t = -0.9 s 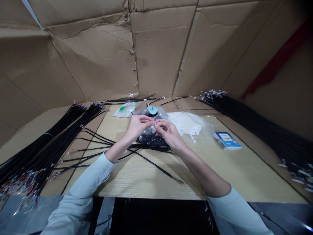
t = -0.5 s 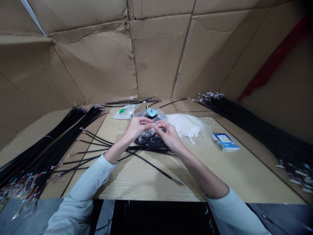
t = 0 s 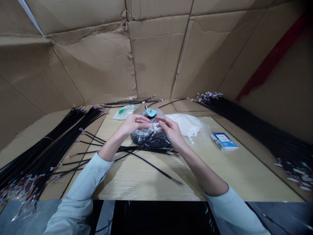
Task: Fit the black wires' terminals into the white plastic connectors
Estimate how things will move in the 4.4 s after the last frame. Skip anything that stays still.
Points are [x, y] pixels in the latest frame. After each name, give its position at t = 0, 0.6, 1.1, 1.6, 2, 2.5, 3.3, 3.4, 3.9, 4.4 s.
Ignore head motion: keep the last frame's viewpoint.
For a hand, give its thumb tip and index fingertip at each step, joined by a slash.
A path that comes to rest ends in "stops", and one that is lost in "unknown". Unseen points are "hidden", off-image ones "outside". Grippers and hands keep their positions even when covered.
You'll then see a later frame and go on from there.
right hand: [159, 121]/[155, 118] [156, 124]/[155, 123] [157, 123]/[155, 123] [156, 123]/[157, 125] [155, 125]/[155, 127] [157, 125]/[157, 126] [159, 124]/[156, 121] [158, 124]/[156, 122] [155, 126]/[154, 127] [153, 129]/[153, 131]

